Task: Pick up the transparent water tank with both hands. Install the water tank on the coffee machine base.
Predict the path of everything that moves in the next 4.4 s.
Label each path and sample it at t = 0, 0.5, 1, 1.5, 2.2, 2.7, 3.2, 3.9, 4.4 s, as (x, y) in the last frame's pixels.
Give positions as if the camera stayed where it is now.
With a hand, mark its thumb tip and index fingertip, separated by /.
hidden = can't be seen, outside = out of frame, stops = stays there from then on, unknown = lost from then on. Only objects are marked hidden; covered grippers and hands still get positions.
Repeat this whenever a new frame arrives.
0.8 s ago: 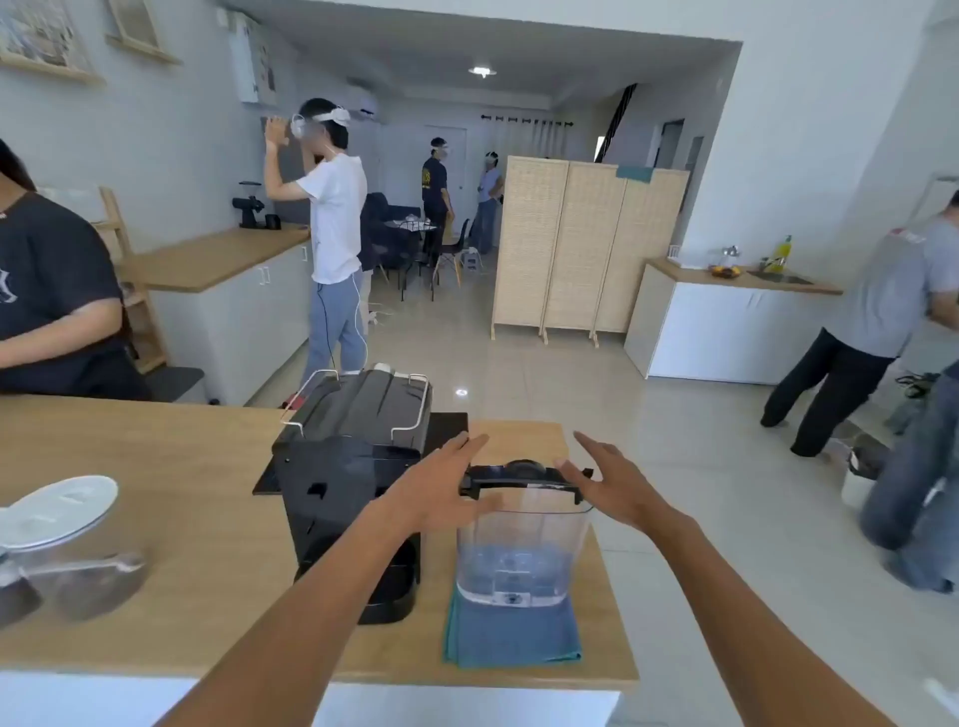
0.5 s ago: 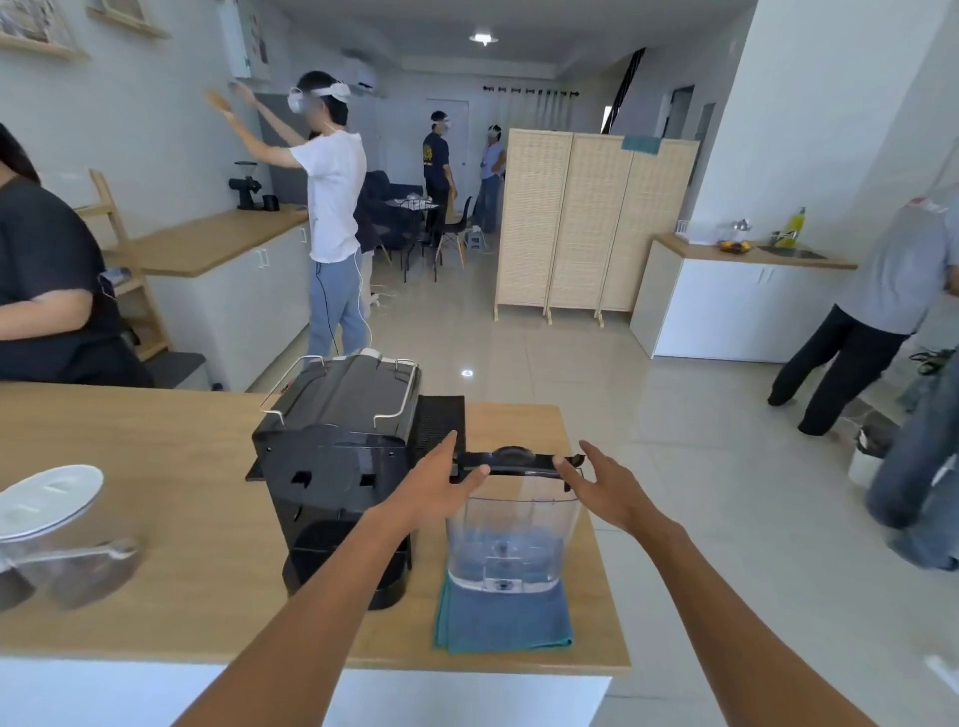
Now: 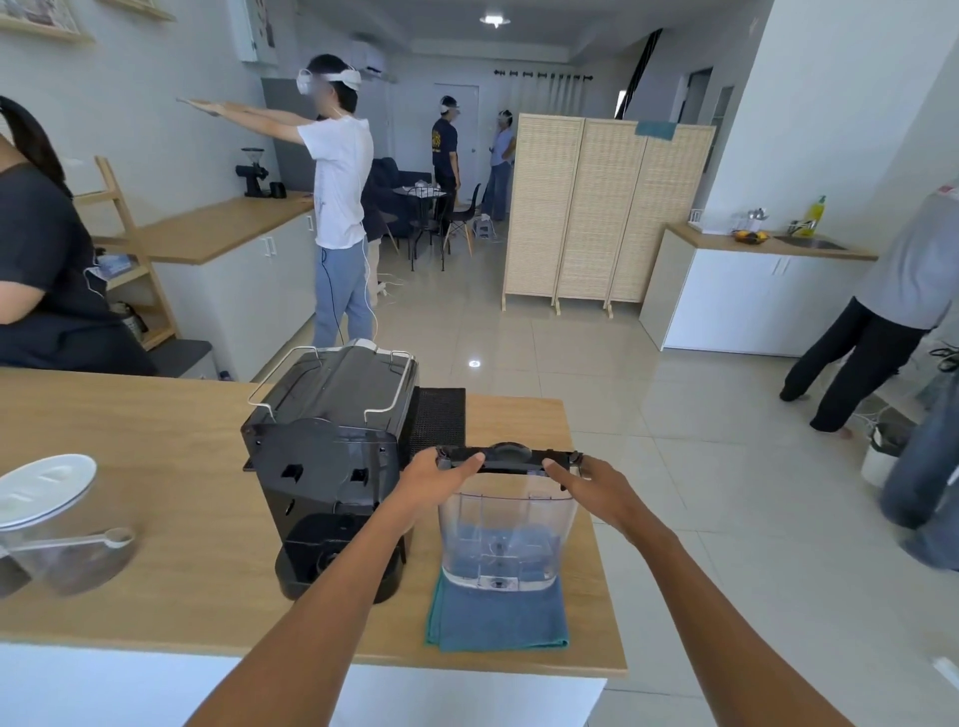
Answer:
transparent water tank with black lid: (506, 520) (505, 515) (506, 516) (507, 517) (507, 517) (501, 522) (416, 529) (280, 502) (275, 487)
left hand: (483, 454)/(470, 462) (483, 464)/(456, 423) (494, 468)/(458, 420) (475, 435)/(452, 419) (489, 482)/(449, 426) (483, 506)/(440, 440) (386, 516)/(338, 448) (257, 474)/(221, 413) (250, 463)/(228, 406)
right hand: (546, 458)/(550, 463) (548, 456)/(561, 431) (562, 439)/(564, 423) (566, 444)/(564, 430) (548, 487)/(573, 439) (535, 509)/(567, 445) (459, 509)/(505, 435) (323, 480)/(381, 409) (326, 467)/(381, 408)

